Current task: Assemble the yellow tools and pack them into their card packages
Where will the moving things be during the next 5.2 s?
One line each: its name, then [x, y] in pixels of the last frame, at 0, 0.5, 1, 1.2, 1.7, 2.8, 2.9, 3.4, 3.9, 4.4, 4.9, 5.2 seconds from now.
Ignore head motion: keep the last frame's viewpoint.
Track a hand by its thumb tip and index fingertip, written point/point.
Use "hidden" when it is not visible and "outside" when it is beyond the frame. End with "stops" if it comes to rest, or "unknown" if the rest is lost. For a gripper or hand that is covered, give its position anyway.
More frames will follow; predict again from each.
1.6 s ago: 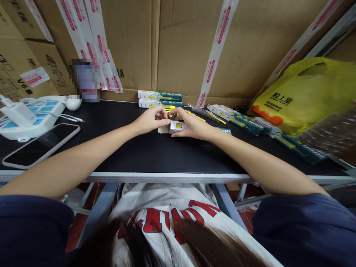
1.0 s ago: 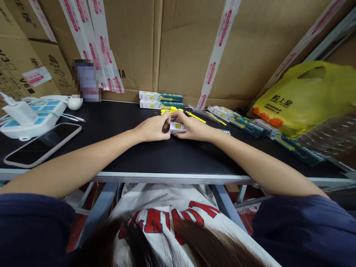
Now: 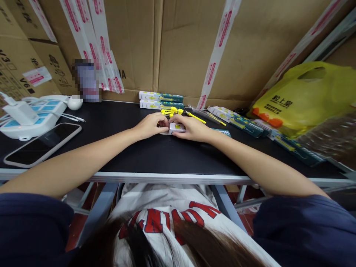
long white and green card box: [195, 131] [197, 129] [197, 128] [197, 129] [197, 129] [193, 130] [193, 129] [190, 125] [183, 105] [183, 106] stops
left hand: [168, 129]/[167, 129] [171, 126]/[168, 125] [170, 123]/[167, 119] [171, 124]/[165, 120] [170, 125]/[165, 127] [170, 132]/[163, 127] [169, 132]/[162, 127] [165, 126]/[159, 124] [151, 104]/[153, 115] [155, 107]/[152, 117] [155, 110]/[147, 118] [155, 110]/[149, 118]
right hand: [174, 134]/[169, 124] [174, 132]/[170, 123] [175, 131]/[171, 122] [175, 132]/[171, 122] [174, 133]/[170, 124] [197, 123]/[208, 128] [198, 123]/[209, 128] [199, 119]/[206, 124] [208, 100]/[206, 97] [208, 99]/[203, 99] [208, 103]/[203, 103] [203, 102]/[206, 98]

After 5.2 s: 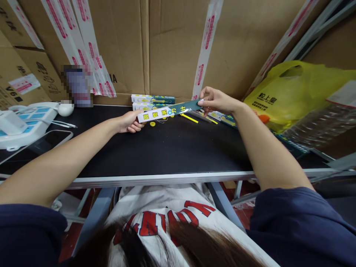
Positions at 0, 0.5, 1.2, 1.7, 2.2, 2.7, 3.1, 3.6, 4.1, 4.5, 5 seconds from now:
long white and green card box: [170, 111] [168, 109] [154, 98] stops
long white and green card box: [230, 118] [230, 118] [230, 118] [230, 118] [230, 118] [234, 117] [232, 117] [203, 107] [233, 117] stops
yellow rod with metal hook: [190, 118] [190, 118] [190, 118] [190, 118] [190, 118] [190, 118] [190, 118] [190, 118] [190, 118] [190, 116] [175, 124]
left hand: [147, 112]/[141, 121] [147, 106]/[148, 118] [131, 98]/[129, 98] [134, 104]/[133, 102] [145, 105]/[141, 90] [167, 133]/[172, 128] [167, 135]/[172, 132] [164, 125]/[170, 111] [162, 129]/[163, 131] [160, 126]/[162, 126] [166, 129]/[166, 126]
right hand: [193, 103]/[196, 99] [194, 92]/[194, 102] [172, 104]/[176, 100] [172, 104]/[173, 95] [213, 114]/[218, 111] [213, 117]/[223, 110] [210, 116]/[221, 112] [196, 113]/[195, 106] [218, 113]/[222, 107] [195, 119]/[196, 121] [180, 127]/[182, 129]

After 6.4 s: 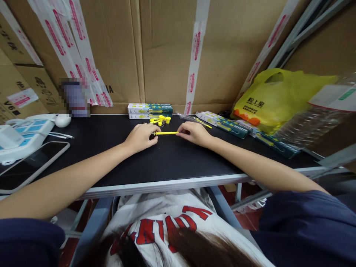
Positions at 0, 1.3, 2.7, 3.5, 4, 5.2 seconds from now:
yellow rod with metal hook: [167, 133] [144, 118] [141, 122] [142, 124] [145, 124] [140, 124]
left hand: [156, 137]/[159, 133] [141, 121]/[144, 121] [144, 124]/[142, 126] [143, 125]/[143, 127] [145, 126]/[145, 128] [142, 125]/[143, 125]
right hand: [177, 135]/[179, 134] [177, 135]/[175, 133] [178, 134]/[177, 135] [164, 119]/[160, 119] [168, 123]/[165, 120] [164, 123]/[161, 123]

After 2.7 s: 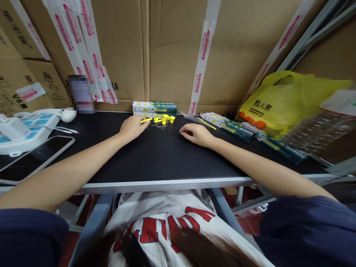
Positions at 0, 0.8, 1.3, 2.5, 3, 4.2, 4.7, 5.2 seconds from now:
yellow rod with metal hook: [146, 120] [147, 122] [150, 123] [145, 122] [156, 127] [159, 119] [203, 104] [186, 120]
small round yellow cap: hidden hidden hidden hidden [156, 133] [167, 112] [215, 100] [195, 112]
left hand: [148, 123]/[146, 125] [147, 123]/[147, 126] [149, 125]/[149, 126] [146, 124]/[147, 123] [158, 128]/[157, 129] [159, 126]/[157, 116] [181, 150]/[169, 133] [236, 187]/[232, 188]
right hand: [182, 134]/[181, 135] [168, 118]/[164, 119] [172, 123]/[169, 120] [168, 123]/[165, 122] [158, 133]/[158, 131] [165, 108]/[170, 115] [212, 93]/[216, 101] [192, 109]/[196, 114]

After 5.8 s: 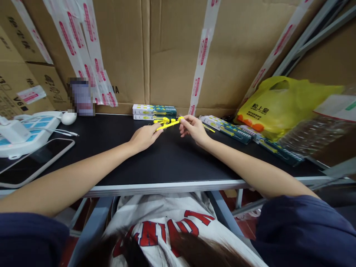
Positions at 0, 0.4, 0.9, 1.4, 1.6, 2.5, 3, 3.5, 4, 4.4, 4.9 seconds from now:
yellow rod with metal hook: [169, 125] [168, 126] [167, 126] [168, 127] [172, 134] [169, 132] [163, 128] [149, 123] [157, 126] [161, 129] [161, 133]
small round yellow cap: [181, 119] [178, 119] [178, 120] [176, 124] [170, 134] [161, 131] [164, 127] hidden hidden hidden hidden
left hand: [161, 131]/[160, 132] [161, 131]/[160, 133] [161, 131]/[160, 133] [162, 132]/[161, 135] [165, 137]/[163, 139] [160, 136]/[161, 131] [162, 131]/[162, 131] [151, 124]/[153, 123] [161, 131]/[158, 133] [165, 132]/[162, 136] [166, 135]/[160, 139]
right hand: [178, 119]/[180, 122] [177, 121]/[177, 123] [177, 122]/[177, 124] [174, 128]/[181, 124] [169, 137]/[173, 130] [169, 135]/[171, 132] [168, 134]/[168, 128] [163, 133]/[161, 133] [159, 132]/[164, 130] [163, 132]/[169, 132] [161, 139]/[168, 135]

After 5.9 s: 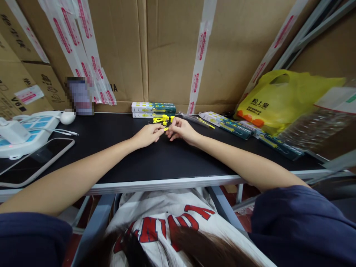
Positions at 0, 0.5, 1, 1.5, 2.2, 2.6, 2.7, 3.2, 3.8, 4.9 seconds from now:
yellow rod with metal hook: [160, 131] [160, 133] [157, 133] [157, 136] [155, 141] [151, 138] [151, 138] [153, 140] [154, 142] [156, 137]
small metal wire hook: [167, 131] [166, 134] [163, 135] [165, 137] [164, 135] [163, 133] [163, 134] hidden hidden hidden
left hand: [164, 130]/[165, 134] [165, 132]/[164, 137] [160, 134]/[162, 136] [161, 135]/[162, 140] [166, 137]/[166, 140] [161, 135]/[161, 137] [160, 136]/[160, 138] [165, 140]/[163, 143] [164, 140]/[165, 143] [162, 139]/[161, 142]
right hand: [166, 129]/[173, 126] [165, 135]/[168, 133] [163, 133]/[168, 133] [163, 132]/[170, 133] [164, 131]/[169, 133] [163, 137]/[170, 134] [163, 138]/[169, 135] [163, 136]/[170, 135] [161, 135]/[169, 135] [163, 138]/[168, 138]

